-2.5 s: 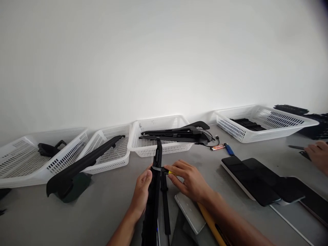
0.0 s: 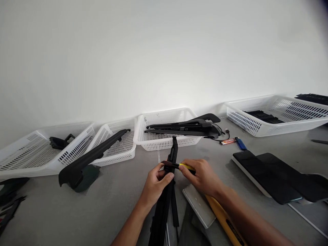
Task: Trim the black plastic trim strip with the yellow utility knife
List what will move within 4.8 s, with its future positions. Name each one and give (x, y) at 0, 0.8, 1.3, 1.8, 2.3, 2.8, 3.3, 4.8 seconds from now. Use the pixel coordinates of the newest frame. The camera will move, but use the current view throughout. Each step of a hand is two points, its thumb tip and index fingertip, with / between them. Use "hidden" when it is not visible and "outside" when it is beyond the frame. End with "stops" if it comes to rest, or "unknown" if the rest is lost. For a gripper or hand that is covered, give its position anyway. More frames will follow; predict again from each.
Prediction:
long black plastic trim strip: (165, 191) (168, 182) (165, 182) (163, 181) (164, 180) (164, 180) (165, 169) (168, 162)
yellow utility knife: (183, 167) (188, 160) (184, 165) (185, 162) (181, 161) (184, 166) (186, 162) (189, 159)
left hand: (174, 172)/(171, 165) (173, 175)/(174, 164) (169, 170)/(170, 162) (168, 169)/(168, 161) (169, 169)/(169, 162) (169, 169)/(170, 166) (169, 170)/(171, 170) (174, 174)/(174, 172)
right hand: (179, 165)/(185, 175) (185, 157)/(185, 162) (181, 163)/(179, 161) (180, 161)/(185, 171) (182, 159)/(175, 157) (177, 163)/(180, 172) (179, 160)/(182, 170) (182, 158)/(183, 161)

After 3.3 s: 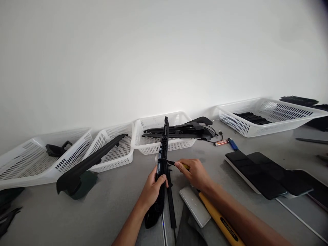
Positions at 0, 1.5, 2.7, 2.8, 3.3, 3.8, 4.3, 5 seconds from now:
long black plastic trim strip: (162, 172) (164, 166) (163, 163) (164, 163) (165, 162) (164, 152) (164, 151) (158, 145)
yellow utility knife: (181, 165) (185, 161) (179, 175) (180, 171) (180, 170) (182, 167) (182, 169) (181, 166)
left hand: (166, 173)/(167, 173) (170, 177)/(171, 175) (170, 175)/(169, 176) (171, 175)/(170, 176) (171, 175)/(170, 176) (169, 176)/(169, 170) (168, 179)/(167, 169) (162, 172)/(161, 163)
right hand: (174, 163)/(179, 172) (178, 160)/(179, 163) (175, 174)/(176, 175) (174, 170)/(175, 174) (173, 169)/(176, 176) (176, 165)/(178, 166) (176, 167)/(183, 178) (175, 168)/(177, 169)

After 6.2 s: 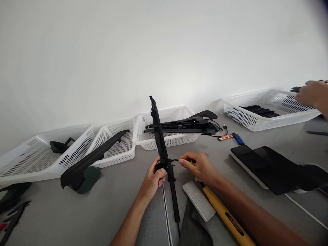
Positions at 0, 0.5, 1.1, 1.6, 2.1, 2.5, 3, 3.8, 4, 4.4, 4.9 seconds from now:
long black plastic trim strip: (160, 139) (160, 138) (161, 139) (165, 140) (167, 140) (166, 140) (165, 139) (165, 138) (165, 138) (164, 140) (163, 141)
yellow utility knife: (187, 163) (183, 167) (186, 168) (185, 169) (185, 172) (185, 169) (182, 172) (186, 169) (186, 172) (186, 167) (187, 165)
left hand: (165, 169)/(164, 158) (164, 167)/(163, 156) (158, 160)/(157, 150) (174, 173)/(166, 152) (173, 171)/(165, 152) (172, 171)/(164, 152) (172, 170)/(163, 152) (171, 170)/(165, 153) (171, 170)/(165, 152) (171, 168)/(164, 152) (170, 168)/(162, 152)
right hand: (178, 161)/(179, 166) (176, 163)/(182, 175) (177, 166)/(180, 172) (176, 169)/(179, 174) (175, 170)/(181, 179) (176, 168)/(182, 176) (174, 168)/(181, 179) (176, 167)/(179, 173) (176, 169)/(179, 176) (176, 165)/(180, 171) (178, 163)/(184, 172)

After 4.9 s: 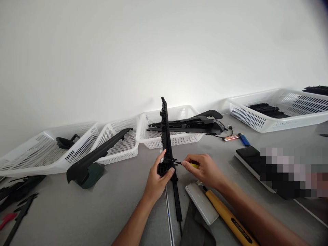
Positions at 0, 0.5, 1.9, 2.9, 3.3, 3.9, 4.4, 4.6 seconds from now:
yellow utility knife: (191, 165) (193, 161) (189, 168) (188, 162) (187, 163) (186, 157) (185, 160) (188, 154)
left hand: (173, 167)/(166, 150) (174, 169)/(167, 154) (175, 171)/(167, 153) (173, 168)/(168, 151) (173, 166)/(168, 152) (171, 165)/(164, 151) (172, 166)/(159, 149) (172, 166)/(160, 149)
right hand: (181, 162)/(188, 171) (183, 159)/(189, 167) (181, 165)/(187, 172) (182, 159)/(184, 165) (182, 164)/(181, 164) (184, 159)/(189, 164) (181, 162)/(187, 168) (184, 156)/(189, 164)

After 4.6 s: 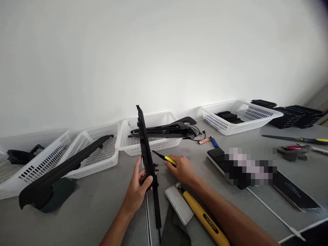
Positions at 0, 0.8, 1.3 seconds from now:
long black plastic trim strip: (146, 150) (149, 156) (148, 158)
yellow utility knife: (168, 160) (165, 165) (166, 169)
left hand: (152, 173)/(141, 157) (154, 175)/(147, 162) (153, 175)/(146, 162)
right hand: (165, 162)/(169, 169) (162, 166)/(168, 173) (165, 171)/(168, 177)

